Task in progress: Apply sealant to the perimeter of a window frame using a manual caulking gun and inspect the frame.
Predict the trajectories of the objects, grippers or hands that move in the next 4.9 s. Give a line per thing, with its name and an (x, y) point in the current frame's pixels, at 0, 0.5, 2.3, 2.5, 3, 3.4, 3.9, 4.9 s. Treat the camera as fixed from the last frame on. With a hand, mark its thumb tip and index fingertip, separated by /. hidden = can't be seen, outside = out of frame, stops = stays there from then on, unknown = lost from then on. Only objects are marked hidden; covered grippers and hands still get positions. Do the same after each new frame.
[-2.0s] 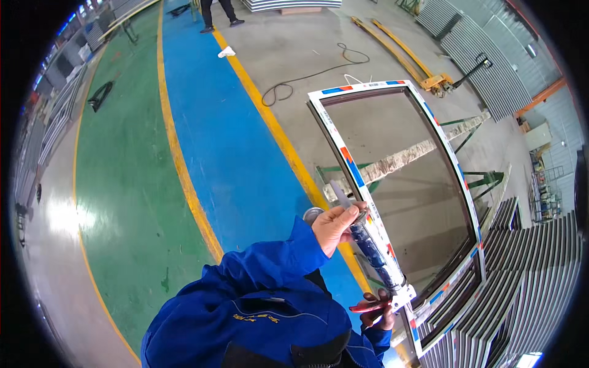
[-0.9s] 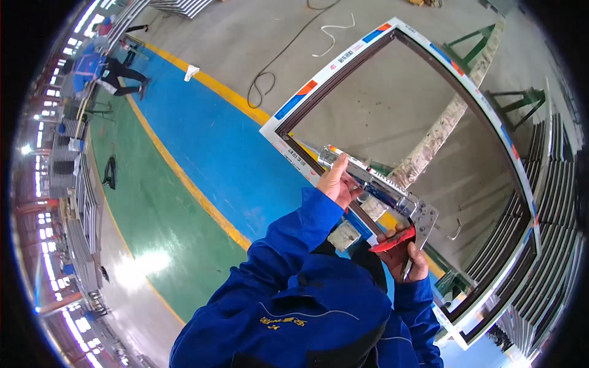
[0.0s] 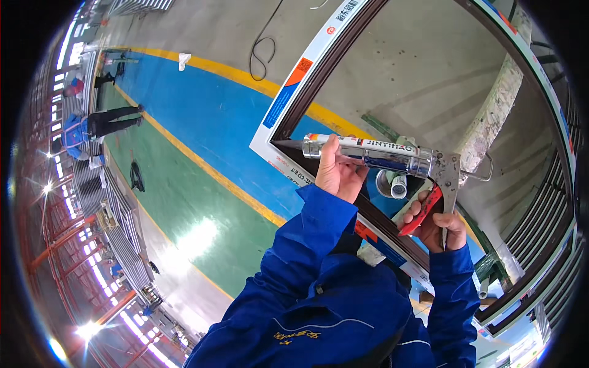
metal caulking gun with red trigger and sealant cartridge: (398, 158) (396, 149) (401, 152) (402, 152) (400, 151) (402, 152) (379, 162) (478, 258)
left hand: (332, 137)/(346, 139) (329, 132)/(345, 133) (334, 134)/(350, 132) (335, 134)/(349, 133) (332, 134)/(346, 133) (330, 134)/(346, 132) (291, 144)/(334, 126) (382, 163)/(385, 141)
right hand: (439, 218)/(424, 192) (444, 202)/(427, 188) (446, 205)/(432, 192) (446, 204)/(432, 192) (443, 205)/(429, 193) (446, 212)/(433, 199) (413, 259)/(410, 229) (427, 324)/(449, 290)

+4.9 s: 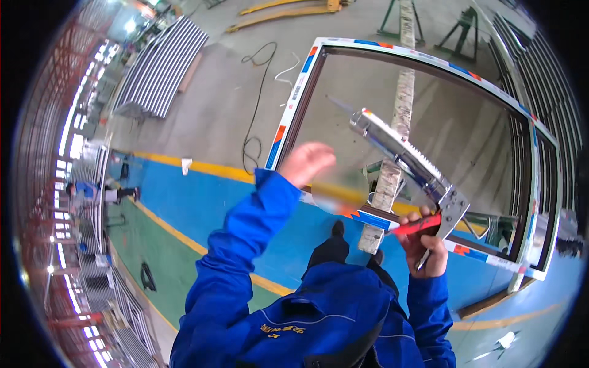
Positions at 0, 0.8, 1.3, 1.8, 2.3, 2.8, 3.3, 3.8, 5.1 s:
metal caulking gun with red trigger and sealant cartridge: (414, 166) (359, 88) (353, 85) (352, 86) (352, 85) (354, 85) (354, 87) (355, 85) (332, 31)
left hand: (329, 155)/(330, 149) (299, 112)/(289, 101) (298, 114)/(287, 102) unknown
right hand: (425, 240)/(423, 207) (352, 114)/(355, 108) (345, 111)/(347, 104) (346, 113)/(345, 106) (345, 112)/(345, 105) (346, 112)/(345, 106) (347, 114)/(346, 107) (348, 110)/(347, 105) (332, 55)/(336, 57)

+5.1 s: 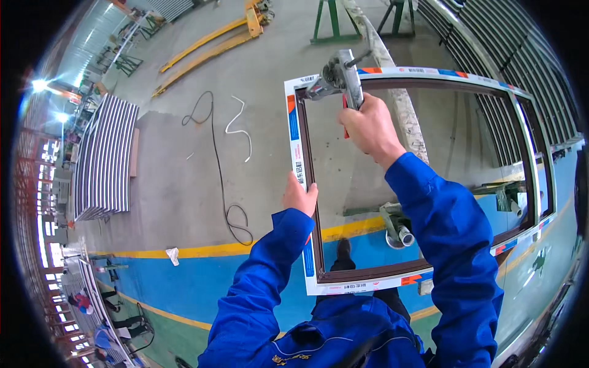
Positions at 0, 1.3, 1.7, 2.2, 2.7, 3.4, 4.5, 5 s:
metal caulking gun with red trigger and sealant cartridge: (337, 77) (488, 290) (481, 297) (494, 293) (498, 265) (509, 219) (497, 216) (501, 214)
left hand: (312, 185)/(291, 173) (445, 333)/(458, 311) (436, 331)/(447, 316) (456, 333)/(461, 315) (462, 305)/(466, 287) (497, 241)/(494, 234) (478, 247)/(475, 234) (484, 240)/(481, 228)
right hand: (348, 115)/(352, 116) (500, 311)/(497, 293) (513, 278)/(506, 273) (527, 262)/(521, 260) (528, 240)/(522, 240) (526, 214)/(521, 217) (510, 220)/(511, 210) (510, 224)/(516, 208)

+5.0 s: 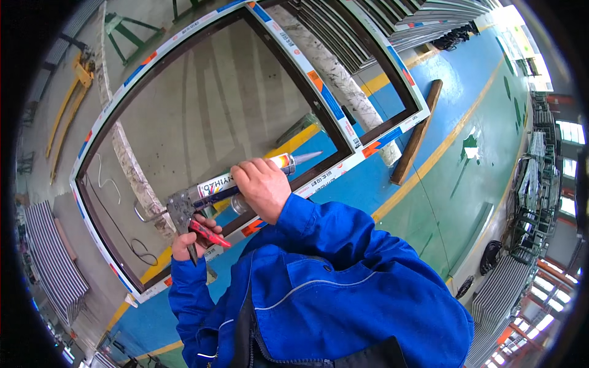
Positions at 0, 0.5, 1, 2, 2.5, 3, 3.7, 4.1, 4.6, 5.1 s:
metal caulking gun with red trigger and sealant cartridge: (216, 190) (242, 176) (252, 165) (259, 165) (261, 165) (261, 165) (259, 163) stops
left hand: (191, 236)/(201, 216) (210, 220)/(222, 202) (220, 201)/(234, 186) (227, 189)/(237, 192) (231, 188)/(238, 193) (233, 186)/(241, 192) (231, 184)/(238, 190) stops
right hand: (245, 192)/(237, 170) (270, 181)/(266, 152) (279, 172)/(278, 149) (282, 172)/(284, 148) stops

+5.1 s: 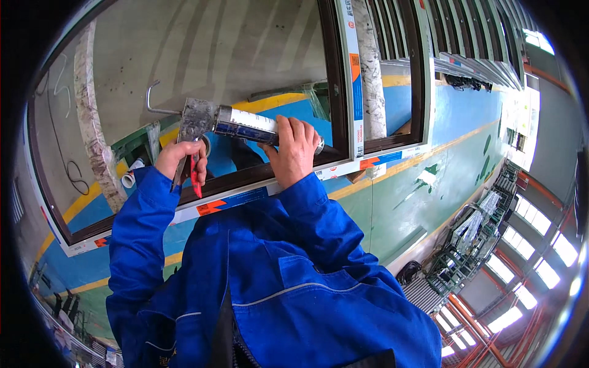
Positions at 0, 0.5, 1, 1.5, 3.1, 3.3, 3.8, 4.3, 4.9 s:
metal caulking gun with red trigger and sealant cartridge: (243, 124) (241, 124) (241, 125) (241, 123) (319, 130) (193, 191) (206, 81) (245, 15) (248, 5)
left hand: (197, 142)/(202, 155) (197, 144)/(201, 155) (194, 148)/(200, 159) (193, 150)/(198, 162) (318, 207)/(285, 195) (165, 283)/(168, 250) (221, 151)/(214, 126) (257, 55)/(253, 42) (254, 45)/(254, 32)
right hand: (265, 146)/(280, 117) (264, 145)/(281, 117) (265, 144)/(281, 115) (267, 143)/(285, 114) (291, 141)/(341, 128) (246, 173)/(267, 141) (245, 53)/(218, 34) outside outside

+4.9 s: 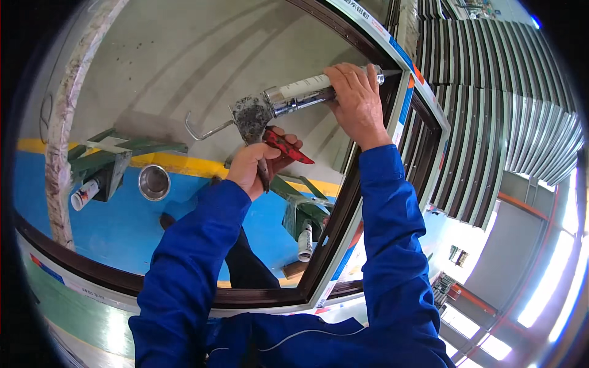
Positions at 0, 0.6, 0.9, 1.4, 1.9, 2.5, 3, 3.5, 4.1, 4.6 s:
metal caulking gun with red trigger and sealant cartridge: (294, 97) (291, 95) (288, 93) (290, 89) (289, 88) (282, 85) (291, 76) (298, 68) (307, 65) (322, 54)
left hand: (274, 152)/(281, 133) (267, 135)/(273, 135) (264, 128)/(272, 136) (265, 124)/(274, 136) (265, 124)/(274, 135) (256, 123)/(264, 133) (263, 115)/(268, 123) (265, 110)/(269, 116) (269, 109)/(267, 114) (285, 99)/(281, 106)
right hand: (333, 99)/(329, 71) (331, 96)/(326, 69) (330, 94)/(325, 68) (330, 93)/(328, 65) (330, 92)/(328, 65) (323, 88)/(323, 65) (326, 85)/(336, 55) (330, 84)/(345, 52) (331, 86)/(354, 53) (337, 80)/(368, 49)

